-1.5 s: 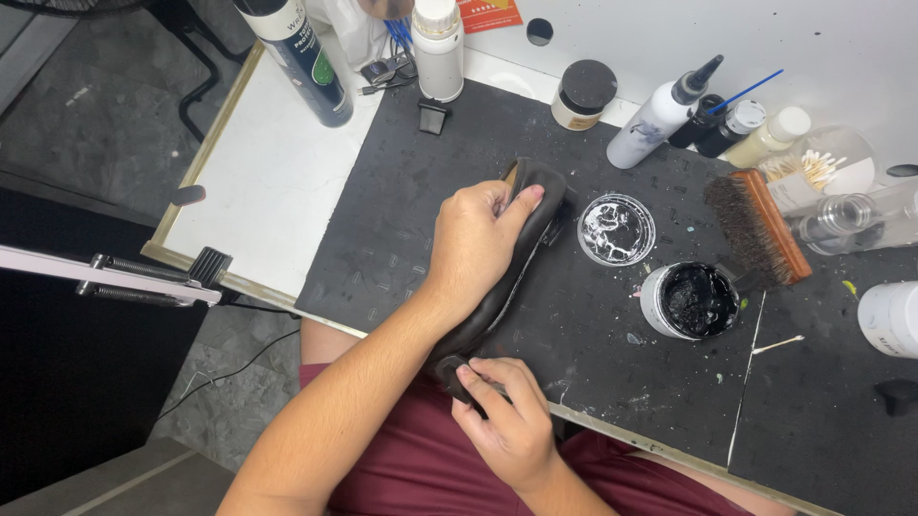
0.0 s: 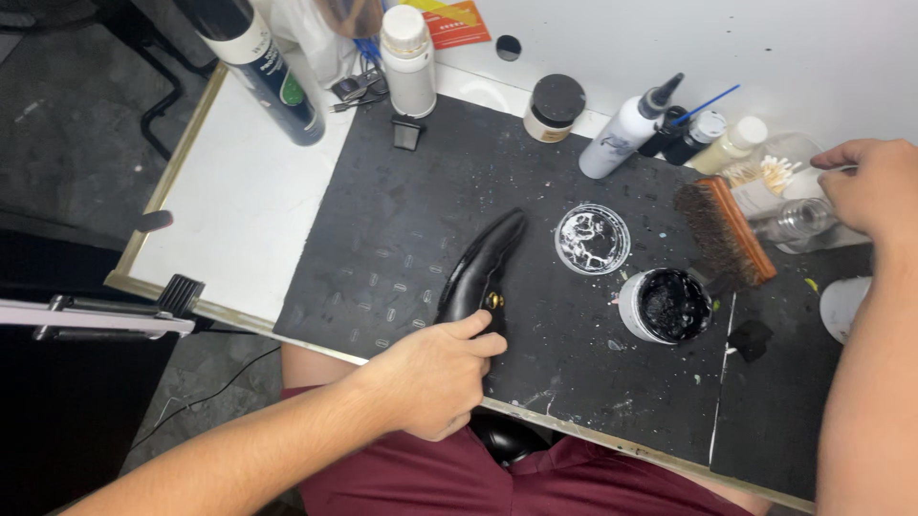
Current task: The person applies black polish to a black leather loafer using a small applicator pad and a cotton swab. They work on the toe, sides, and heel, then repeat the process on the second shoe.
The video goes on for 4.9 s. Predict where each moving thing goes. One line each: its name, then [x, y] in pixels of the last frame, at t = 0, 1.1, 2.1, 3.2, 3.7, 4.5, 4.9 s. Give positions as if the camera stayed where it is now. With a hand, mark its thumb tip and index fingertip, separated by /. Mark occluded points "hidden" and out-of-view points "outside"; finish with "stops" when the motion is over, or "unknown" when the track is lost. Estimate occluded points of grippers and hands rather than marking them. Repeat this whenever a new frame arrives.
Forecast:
black leather loafer with gold buckle: [475, 291] [445, 293] [463, 296] [479, 296] stops
cotton swab: hidden hidden [569, 302] [549, 294] [531, 309] [547, 309] [530, 319]
left hand: [463, 415]/[440, 387] [428, 366]/[340, 294] [442, 361]/[370, 318] [458, 368]/[411, 340] [461, 366]/[417, 346] [453, 366]/[423, 355] [454, 366]/[424, 357]
right hand: [821, 176]/[820, 161] [803, 178]/[800, 163] [575, 318]/[572, 300] [559, 310]/[556, 297] [542, 322]/[542, 310] [558, 319]/[558, 311] [540, 332]/[538, 323]

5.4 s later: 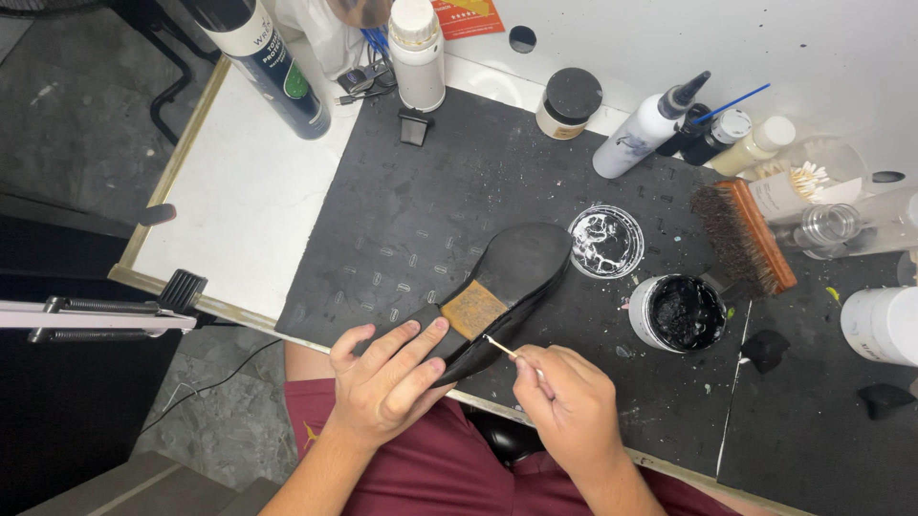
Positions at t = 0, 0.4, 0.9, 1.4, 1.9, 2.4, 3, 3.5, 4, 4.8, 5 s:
cotton swab: [508, 351] [495, 360] [491, 379] [597, 322] [568, 303] [545, 318] [546, 319] [526, 344] [518, 349] [543, 313] [544, 314]
right hand: [524, 360]/[524, 349] [509, 372]/[507, 362] [513, 381]/[500, 385] [585, 326]/[591, 317] [565, 306]/[569, 296] [547, 315]/[551, 309] [549, 314]/[551, 316] [520, 337]/[528, 339] [516, 340]/[522, 344] [545, 311]/[544, 319] [538, 313]/[543, 321]

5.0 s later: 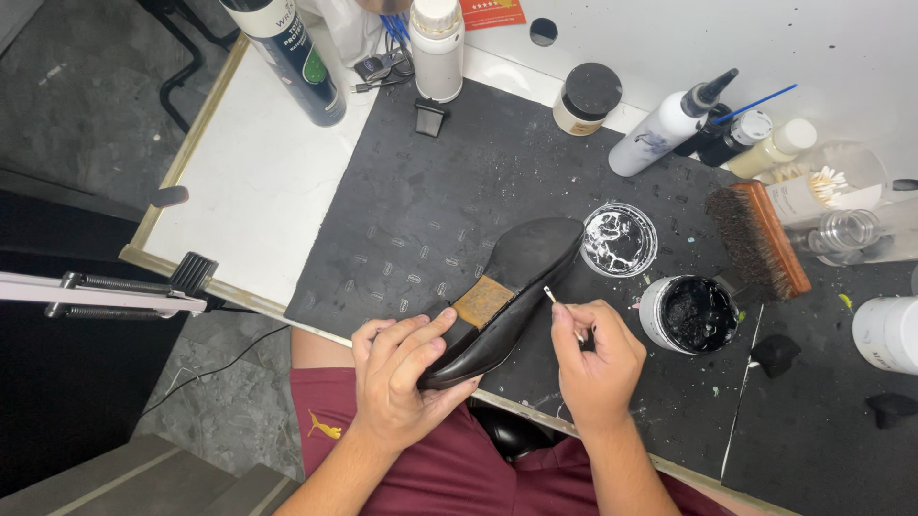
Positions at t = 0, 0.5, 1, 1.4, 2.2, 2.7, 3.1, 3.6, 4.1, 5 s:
black leather loafer with gold buckle: [498, 300] [500, 299] [498, 298] [491, 298] [489, 297] [479, 283] [486, 291] [495, 280] [471, 241] [485, 270]
cotton swab: [561, 310] [514, 361] [484, 383] [453, 399] [443, 400] [601, 358] [617, 364] [617, 367] [693, 381] [578, 315]
left hand: [480, 371]/[434, 343] [483, 372]/[440, 342] [485, 373]/[436, 341] [487, 366]/[424, 339] [483, 365]/[424, 339] [446, 327]/[369, 275] [460, 345]/[372, 272] [510, 343]/[480, 304] [480, 330]/[466, 264] [414, 303]/[502, 278]
right hand: [555, 308]/[560, 316] [510, 350]/[520, 353] [478, 380]/[488, 382] [451, 394]/[461, 395] [443, 394]/[453, 394] [597, 351]/[605, 351] [609, 361]/[619, 359] [610, 365]/[619, 363] [685, 379]/[696, 378] [582, 323]/[590, 309]

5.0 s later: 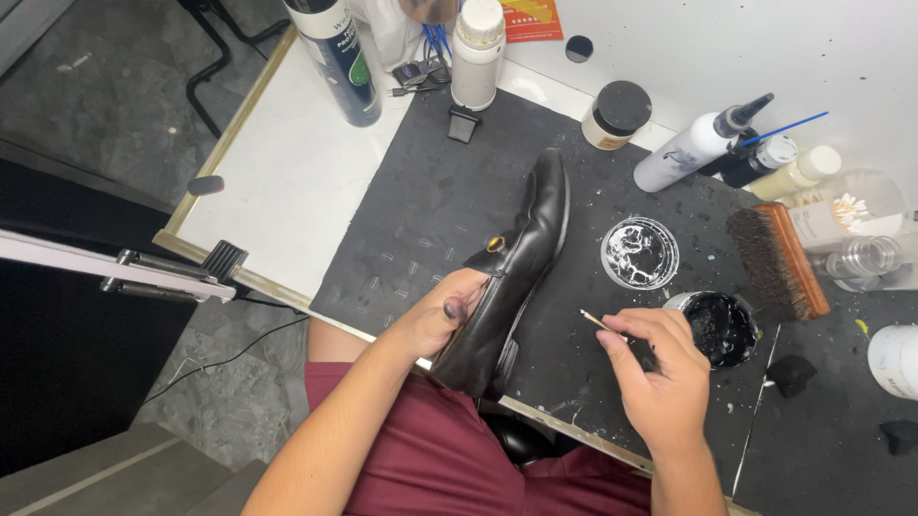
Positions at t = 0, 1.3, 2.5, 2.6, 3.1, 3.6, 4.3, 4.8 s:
black leather loafer with gold buckle: [511, 277] [531, 311] [528, 289] [530, 291] [525, 284] [523, 284] [521, 280] [474, 254]
cotton swab: [602, 325] [616, 289] stops
left hand: [443, 304]/[524, 286] [477, 310]/[553, 310] [473, 290]/[541, 295] [477, 293]/[543, 301] [478, 274]/[550, 270] [483, 266]/[553, 263] [479, 261]/[542, 253] [566, 282]/[494, 248]
right hand: [603, 334]/[613, 320] [566, 360]/[554, 331] [539, 396]/[519, 371] [542, 398]/[520, 372] [544, 393]/[527, 367] [552, 382]/[540, 350] [542, 393]/[529, 360] [575, 385]/[587, 340]

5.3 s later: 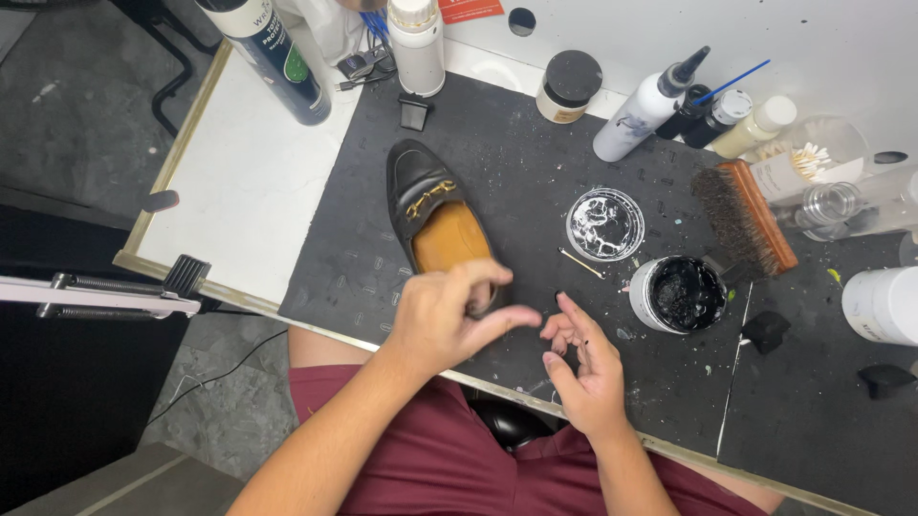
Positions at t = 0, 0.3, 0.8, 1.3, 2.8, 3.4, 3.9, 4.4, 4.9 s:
black leather loafer with gold buckle: [442, 226] [462, 232] [468, 226] [469, 227] [466, 231] [465, 231] [489, 278] [486, 294] [483, 302]
left hand: [532, 320]/[504, 273] [545, 215]/[495, 167] [551, 204]/[494, 160] [548, 205]/[490, 162] [572, 230]/[504, 190] [524, 320]/[533, 276] [531, 247]/[504, 190] [532, 266]/[500, 214] [536, 271]/[502, 222]
right hand: [548, 358]/[562, 301] [529, 346]/[555, 274] [512, 345]/[528, 299] [514, 331]/[543, 276] [509, 349]/[524, 315] [583, 352]/[615, 311] [570, 347]/[602, 286] [549, 343]/[571, 285] [542, 343]/[553, 301]

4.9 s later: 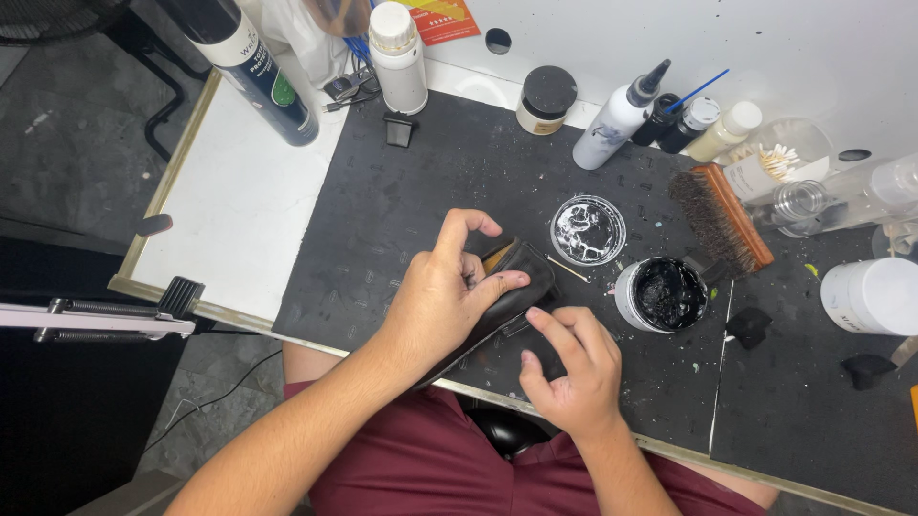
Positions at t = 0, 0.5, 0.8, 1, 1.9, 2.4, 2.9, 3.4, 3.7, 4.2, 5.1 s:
black leather loafer with gold buckle: [470, 311] [474, 316] [476, 320] [482, 321] [471, 328] [472, 322] [476, 335] [471, 345] [477, 351] [471, 319] [429, 291]
left hand: [521, 278]/[486, 232] [520, 274]/[485, 231] [520, 272]/[486, 234] [520, 271]/[486, 234] [523, 259]/[490, 234] [515, 251]/[485, 232] [490, 236]/[477, 232] [489, 251]/[478, 244] [494, 254]/[481, 244] [501, 233]/[472, 230] [411, 341]/[363, 305]
right hand: [532, 349]/[539, 307] [527, 351]/[526, 311] [548, 332]/[557, 285] [545, 331]/[565, 272] [506, 370]/[503, 327] [483, 391]/[466, 364] [556, 360]/[614, 313] [546, 356]/[586, 295] [530, 356]/[555, 300] [543, 349]/[561, 303] [543, 399]/[553, 362]

